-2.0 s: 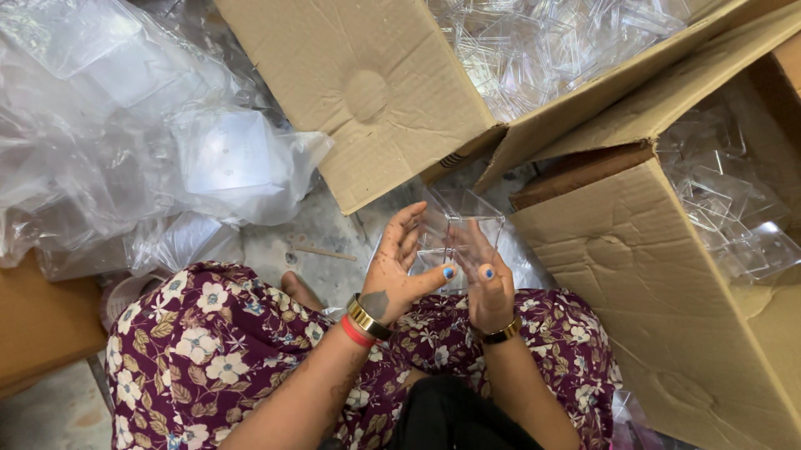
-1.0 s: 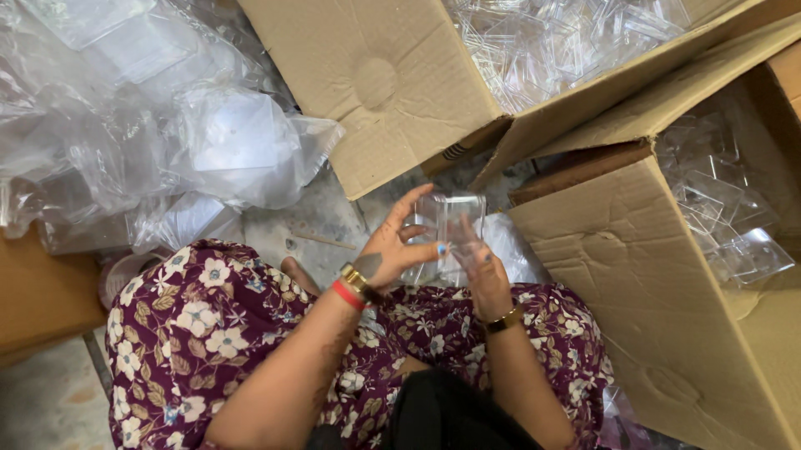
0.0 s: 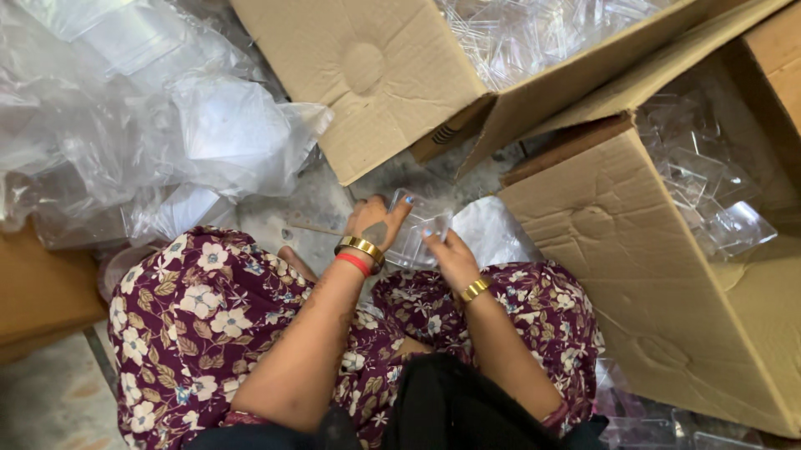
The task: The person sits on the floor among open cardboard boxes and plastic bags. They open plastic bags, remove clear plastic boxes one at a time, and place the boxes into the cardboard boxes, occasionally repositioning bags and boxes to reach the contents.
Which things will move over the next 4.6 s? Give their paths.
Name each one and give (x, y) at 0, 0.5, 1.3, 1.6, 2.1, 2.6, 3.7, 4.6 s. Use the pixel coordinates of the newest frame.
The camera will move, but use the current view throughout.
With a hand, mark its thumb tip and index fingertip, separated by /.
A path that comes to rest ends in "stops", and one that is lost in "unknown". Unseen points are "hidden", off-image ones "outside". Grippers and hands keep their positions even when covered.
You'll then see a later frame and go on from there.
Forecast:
clear plastic box: (417, 233) (387, 233) (395, 233) stops
open cardboard box with orange flap: (682, 219) (682, 219) (676, 224) (679, 224) (704, 240) (707, 235) (702, 223) (702, 223)
left hand: (410, 200)/(379, 202) (381, 203)/(354, 195) (456, 243)/(455, 213) (639, 248)/(640, 230) (640, 249)/(638, 238) (618, 250)/(649, 233) (396, 228)/(402, 206) (377, 221)/(384, 214)
right hand: (426, 232)/(425, 228) (397, 241)/(403, 238) (625, 283)/(661, 275) (641, 285)/(661, 284) (571, 155)/(575, 150) (786, 213)/(793, 205) (701, 247)/(698, 244) (632, 247)/(637, 232)

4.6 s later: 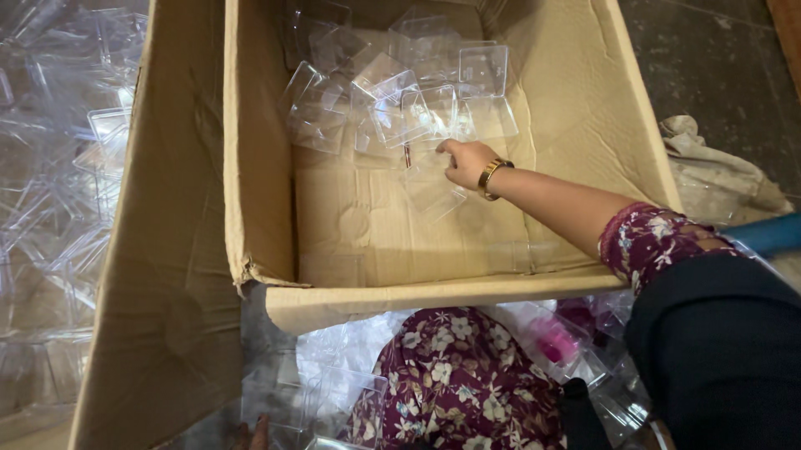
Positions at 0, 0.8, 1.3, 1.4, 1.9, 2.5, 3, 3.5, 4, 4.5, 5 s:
open cardboard box with orange flap: (432, 150) (432, 150) (432, 150) (432, 150) (432, 150) (432, 150) (460, 156) (443, 161) stops
left hand: (269, 419)/(265, 407) (284, 436)/(259, 415) (265, 440)/(232, 434) (263, 438)/(231, 432) (266, 449)/(243, 439) outside (276, 439)/(226, 424) (322, 419)/(249, 394) outside outside (146, 337)/(152, 321)
right hand: (451, 169)/(440, 151) (408, 214)/(416, 166) (432, 146)/(405, 130) (427, 162)/(396, 160) (434, 178)/(435, 177) (413, 403)/(413, 381) (337, 320)/(347, 299) (368, 320)/(372, 323) outside/(284, 421) outside/(232, 440) outside

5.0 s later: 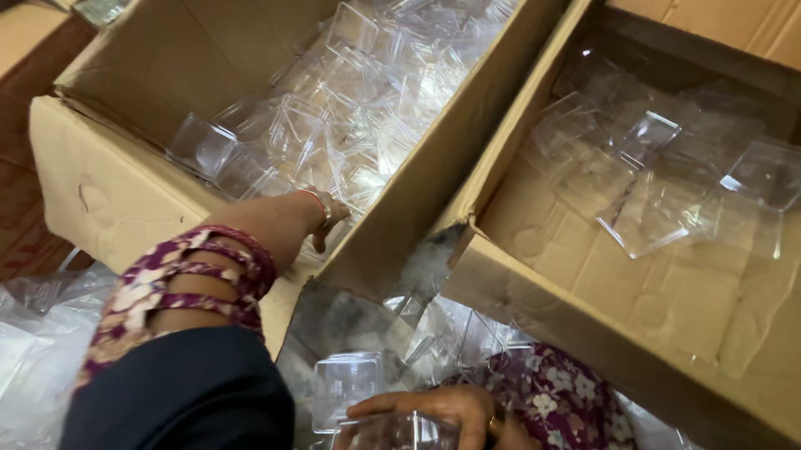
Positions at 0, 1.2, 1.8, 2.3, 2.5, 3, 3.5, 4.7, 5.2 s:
clear plastic box half: (394, 432) (469, 322) (487, 346) (458, 330) (457, 329) (460, 342) (434, 349) (414, 395) (429, 425)
clear plastic box half: hidden hidden hidden hidden hidden (302, 378) (352, 367) (327, 441) (252, 430)
left hand: (340, 227)/(347, 220) (243, 406)/(228, 361) (244, 338)/(250, 330) (331, 349)/(317, 335) (333, 344)/(324, 322) (315, 394)/(273, 356) (371, 385)/(318, 320) outside/(340, 374) (260, 437)/(235, 351)
right hand: outside/(349, 409) (519, 364)/(417, 297) (532, 434)/(456, 337) (505, 386)/(439, 321) (507, 383)/(436, 322) (513, 384)/(444, 327) (461, 386)/(416, 335) outside/(407, 384) outside

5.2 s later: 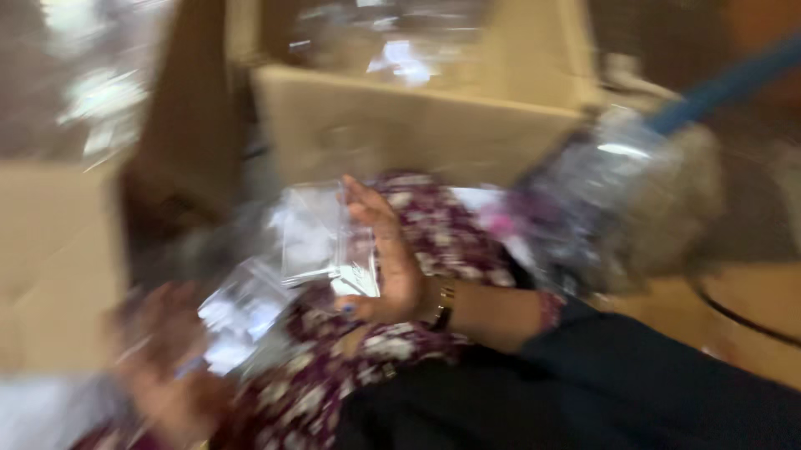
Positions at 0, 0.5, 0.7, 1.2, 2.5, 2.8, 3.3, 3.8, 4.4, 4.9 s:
clear plastic box half: (328, 238) (622, 104) (616, 155) (616, 155) (616, 155) (616, 155) (616, 155) hidden hidden hidden
clear plastic box half: (169, 340) (127, 354) (114, 358) (117, 335) (255, 301) (244, 310) (283, 301) (311, 280) (317, 278) (326, 275)
clear plastic box half: hidden hidden hidden (356, 209) (436, 176) (429, 175) (425, 189) (348, 256) (350, 266) (349, 254)
left hand: (179, 329)/(98, 292) (96, 331)/(67, 315) (81, 364)/(63, 344) (101, 354)/(77, 337) (244, 327)/(203, 268) (220, 335)/(203, 264) (262, 319)/(250, 256) (343, 293)/(286, 249) (340, 285)/(281, 246) (351, 288)/(295, 247)
right hand: (349, 297)/(364, 206) (604, 140)/(646, 84) (535, 202)/(535, 147) (393, 246)/(377, 203) (453, 207)/(443, 168) (443, 207)/(437, 169) (430, 212)/(422, 142) (371, 220)/(322, 222) (366, 236)/(320, 228) (372, 229)/(325, 219)

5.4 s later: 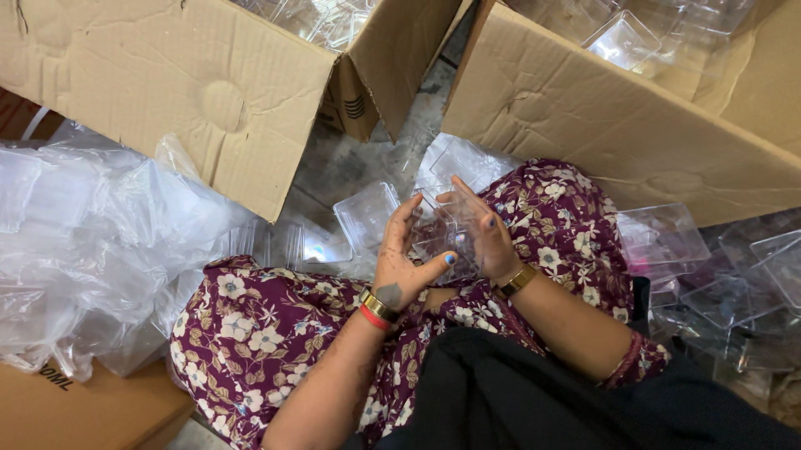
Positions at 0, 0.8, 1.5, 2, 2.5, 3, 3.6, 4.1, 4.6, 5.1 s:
clear plastic box half: (433, 233) (434, 225) (432, 226) (432, 227) (434, 226) (438, 226) (428, 209) (435, 230) (413, 208) (382, 198)
clear plastic box half: (461, 228) (460, 222) (458, 223) (459, 222) (454, 222) (454, 224) (438, 203) (441, 228) (418, 205) (386, 194)
left hand: (452, 258)/(416, 196) (446, 250)/(417, 189) (446, 249)/(415, 189) (447, 251)/(420, 191) (446, 254)/(421, 196) (447, 249)/(428, 197) (405, 204)/(398, 188) (425, 200)/(414, 186) (397, 186)/(378, 175) (353, 176)/(339, 186)
right hand: (493, 217)/(452, 178) (494, 209)/(455, 173) (489, 208)/(449, 177) (494, 200)/(451, 176) (483, 208)/(446, 178) (479, 202)/(446, 179) (441, 236)/(459, 183) (468, 201)/(451, 180) (443, 212)/(434, 180) (424, 193)/(418, 179)

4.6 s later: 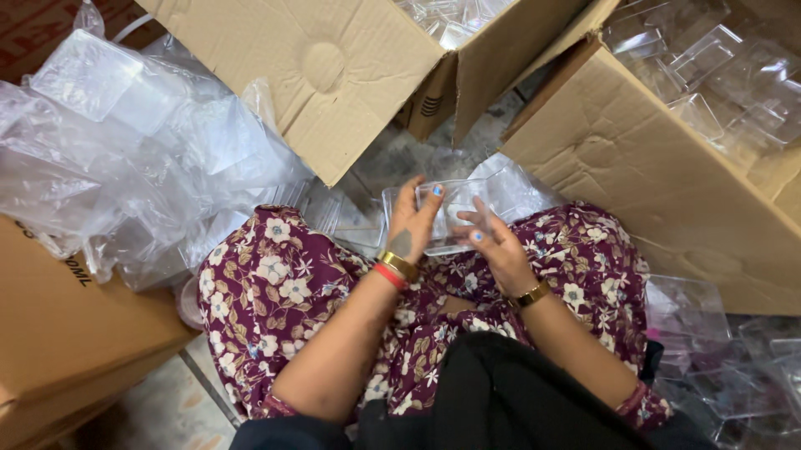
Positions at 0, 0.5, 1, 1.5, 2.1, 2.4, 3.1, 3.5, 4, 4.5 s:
clear plastic box half: (448, 217) (417, 201) hidden hidden hidden hidden hidden hidden hidden hidden
clear plastic box half: (454, 216) (422, 198) hidden hidden hidden hidden hidden hidden hidden hidden
clear plastic box half: hidden hidden (505, 188) (528, 199) (595, 265) (626, 279) (522, 318) (522, 322) (505, 276) (501, 287)
clear plastic box half: hidden hidden hidden hidden (143, 263) (231, 316) (485, 344) (490, 344) (470, 294) (482, 299)
left hand: (440, 193)/(423, 178) (398, 172)/(379, 179) (304, 192)/(298, 182) (310, 184)/(304, 183) (172, 263)/(89, 268) (271, 358)/(252, 272) (494, 375)/(448, 266) (499, 362)/(460, 264) (481, 307)/(454, 231) (484, 312)/(466, 243)
right hand: (478, 229)/(474, 198) (461, 208)/(457, 194) (489, 207)/(513, 178) (539, 214)/(541, 206) (567, 285)/(622, 233) (703, 284)/(609, 223) (554, 366)/(532, 266) (546, 373)/(539, 273) (530, 312)/(514, 236) (520, 315)/(509, 240)

